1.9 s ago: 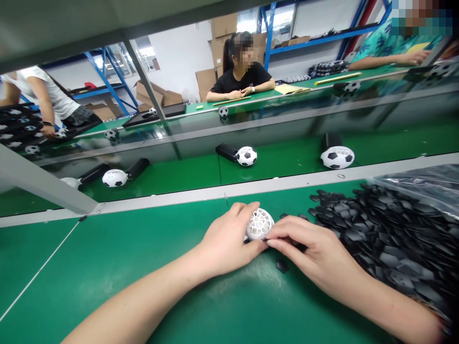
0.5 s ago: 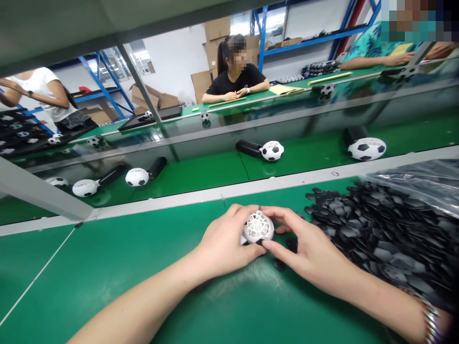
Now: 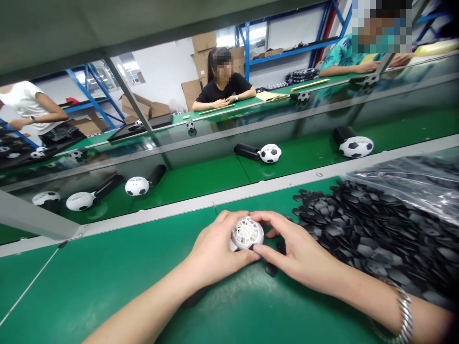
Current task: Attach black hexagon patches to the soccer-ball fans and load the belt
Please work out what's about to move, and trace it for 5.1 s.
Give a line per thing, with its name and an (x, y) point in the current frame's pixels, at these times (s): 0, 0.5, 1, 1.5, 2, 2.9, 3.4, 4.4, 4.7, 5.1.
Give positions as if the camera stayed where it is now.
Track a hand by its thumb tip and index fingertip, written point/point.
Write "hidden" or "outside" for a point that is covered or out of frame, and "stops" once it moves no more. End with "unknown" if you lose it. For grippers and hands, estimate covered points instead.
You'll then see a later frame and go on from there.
small black patch: (252, 247) (250, 249) (257, 241) (257, 245) (253, 248) (252, 247) (240, 248) (237, 245) stops
left hand: (255, 255)/(251, 216) (257, 258)/(249, 215) (253, 255)/(247, 213) (252, 256)/(249, 214) (259, 257)/(251, 215) (256, 253)/(251, 214) (228, 243)/(256, 218) (224, 243)/(252, 215) (240, 249)/(254, 215) (263, 259)/(252, 215)
right hand: (259, 246)/(249, 221) (263, 245)/(246, 244) (263, 240)/(252, 238) (273, 246)/(251, 245) (259, 242)/(257, 240) (255, 242)/(249, 220) (280, 229)/(275, 229) (268, 235)/(260, 237) (269, 234)/(261, 238) (261, 238)/(262, 245)

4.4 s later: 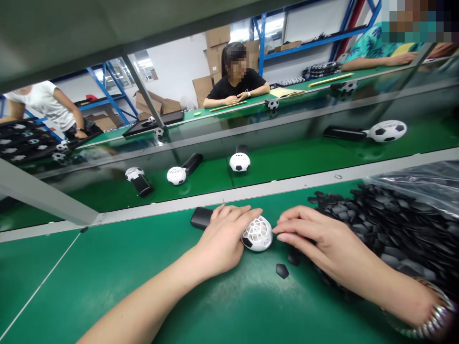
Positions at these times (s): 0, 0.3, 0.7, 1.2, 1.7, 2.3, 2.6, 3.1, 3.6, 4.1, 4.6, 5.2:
soccer-ball fan with black handle: (257, 233) (258, 234) (257, 233) (257, 233) (256, 232) (255, 233) (261, 237) (259, 243) (248, 233) (255, 244) (256, 241) (259, 243)
small black patch: (275, 233) (276, 235) (272, 240) (272, 241) (266, 243) (263, 244) (263, 250) (246, 248) (236, 238) hidden hidden hidden
small black patch: hidden hidden hidden hidden hidden hidden hidden hidden hidden (285, 241) (275, 246) (262, 252)
left hand: (234, 239)/(264, 213) (250, 247)/(266, 214) (275, 259)/(264, 213) (273, 257)/(264, 213) (268, 252)/(264, 214) (264, 251)/(266, 217) (269, 269)/(267, 220) (262, 268)/(278, 231) (246, 251)/(263, 221) (252, 263)/(271, 227) (266, 270)/(274, 221) (274, 260)/(274, 226)
right hand: (281, 235)/(272, 237) (282, 234)/(273, 237) (274, 238)/(275, 244) (278, 240)/(274, 247) (269, 240)/(272, 247) (265, 243)/(275, 246) (292, 209)/(297, 215) (287, 222)/(280, 220) (284, 242)/(284, 244) (283, 238)/(279, 239) (271, 260)/(257, 267) (267, 247)/(260, 223)

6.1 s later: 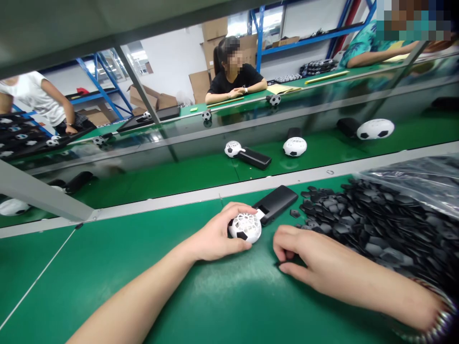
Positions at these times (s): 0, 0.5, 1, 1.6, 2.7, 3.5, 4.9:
soccer-ball fan with black handle: (245, 227) (242, 230) (242, 230) (241, 232) (232, 157) stops
soccer-ball fan with black handle: (295, 146) (295, 146) (295, 146) (295, 146) (336, 157) (246, 222) (249, 225)
small black patch: (278, 265) (270, 250) (262, 234) (255, 239) hidden hidden hidden
left hand: (251, 248)/(258, 214) (246, 252)/(259, 219) (247, 251)/(260, 220) (256, 247)/(259, 222) (275, 206)/(288, 162) (250, 239)/(245, 197) (264, 246)/(252, 203)
right hand: (285, 263)/(288, 267) (274, 239)/(257, 237) (269, 235)/(260, 237) (261, 234)/(264, 241) (326, 171)/(310, 151) (299, 230)/(290, 237) (259, 238)/(263, 244)

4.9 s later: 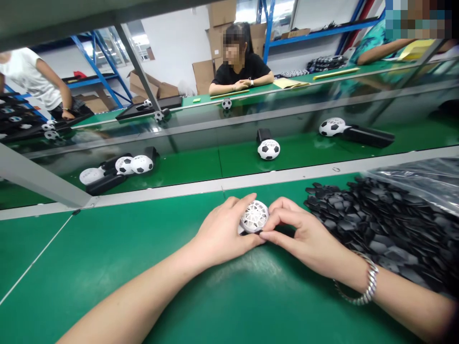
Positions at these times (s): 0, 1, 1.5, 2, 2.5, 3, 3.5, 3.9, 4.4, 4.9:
soccer-ball fan with black handle: (254, 217) (263, 221) (264, 221) (263, 227) (260, 220) (260, 221) (261, 222) (258, 223) (265, 234) (261, 230)
small black patch: (260, 233) (261, 233) (262, 234) (242, 230) (244, 228) (244, 229) (245, 231) (242, 232) hidden hidden
small black patch: hidden hidden hidden hidden hidden (288, 219) (270, 238) (264, 234) (259, 246) (245, 236)
small black patch: hidden hidden hidden (293, 254) (293, 254) (293, 254) (292, 253) (291, 253) (290, 252) (285, 237)
left hand: (267, 239)/(257, 196) (264, 239)/(260, 201) (259, 238)/(260, 200) (231, 219)/(265, 210) (232, 220)/(258, 201) (234, 225)/(259, 201) (273, 248)/(259, 200) (266, 242)/(260, 203) (273, 266)/(272, 215) (251, 250)/(274, 217)
right hand: (263, 231)/(267, 237) (265, 228)/(263, 208) (277, 226)/(272, 218) (293, 236)/(295, 242) (285, 227)/(292, 236) (288, 222)/(277, 216) (276, 234)/(275, 241) (267, 231)/(274, 235) (293, 254)/(296, 255) (287, 234)/(285, 243)

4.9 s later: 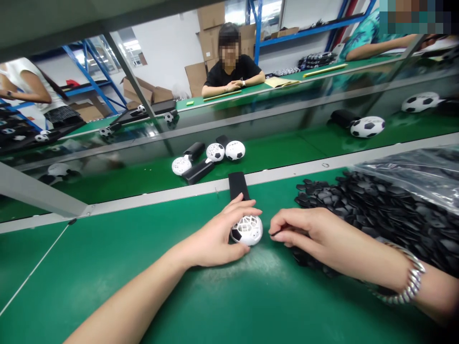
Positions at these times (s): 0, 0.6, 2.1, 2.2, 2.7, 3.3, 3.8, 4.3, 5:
soccer-ball fan with black handle: (247, 229) (247, 227) (241, 225) (240, 224) (242, 234) (242, 232) (244, 233) (248, 232) (246, 237)
small black patch: (273, 234) (256, 235) (237, 233) (236, 232) (237, 240) (237, 239) (240, 242) (242, 242) (239, 244)
small black patch: hidden hidden (276, 223) (274, 219) (268, 228) (259, 240) (256, 240) stops
left hand: (243, 249)/(264, 216) (262, 243)/(265, 215) (246, 244)/(252, 211) (246, 244)/(252, 211) (248, 258)/(262, 221) (258, 256)/(261, 219) (253, 247)/(262, 225) (256, 245)/(262, 224) (253, 245)/(258, 225)
right hand: (276, 231)/(274, 240) (260, 232)/(261, 236) (282, 221)/(282, 224) (277, 221)/(275, 221) (275, 235)/(262, 239) (263, 234)/(264, 243) (259, 235)/(262, 242) (259, 236)/(263, 240) (255, 236)/(262, 239)

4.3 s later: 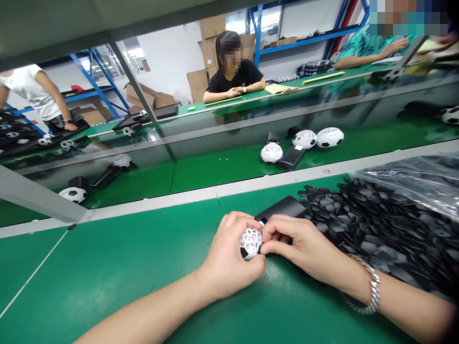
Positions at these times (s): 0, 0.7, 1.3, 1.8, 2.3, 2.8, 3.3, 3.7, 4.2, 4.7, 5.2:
soccer-ball fan with black handle: (250, 243) (248, 248) (202, 167) (216, 164) stops
soccer-ball fan with black handle: (271, 152) (271, 152) (295, 145) (292, 224) (243, 226) (249, 233) (250, 229) (249, 228) (251, 231) (251, 234) (249, 234)
small black patch: hidden hidden hidden hidden (291, 226) (269, 231) (259, 243) (256, 240) (258, 242) (242, 241) (238, 240)
small black patch: hidden hidden hidden hidden hidden hidden hidden hidden hidden (277, 228) (269, 236)
left hand: (258, 256)/(264, 234) (255, 255)/(260, 234) (209, 168)/(204, 161) (259, 224)/(273, 189) (234, 243)/(235, 206) (242, 252)/(245, 208) (259, 251)/(249, 210) (256, 246)/(248, 209) (254, 247)/(250, 213) (228, 233)/(257, 213) (226, 229)/(256, 213)
right hand: (261, 247)/(265, 250) (257, 247)/(264, 249) (289, 145)/(291, 139) (292, 239)/(266, 199) (307, 229)/(303, 235) (273, 232)/(263, 233) (266, 240)/(264, 247) (266, 239)/(266, 248) (265, 234)/(263, 220) (279, 227)/(277, 229) (277, 232)/(273, 237)

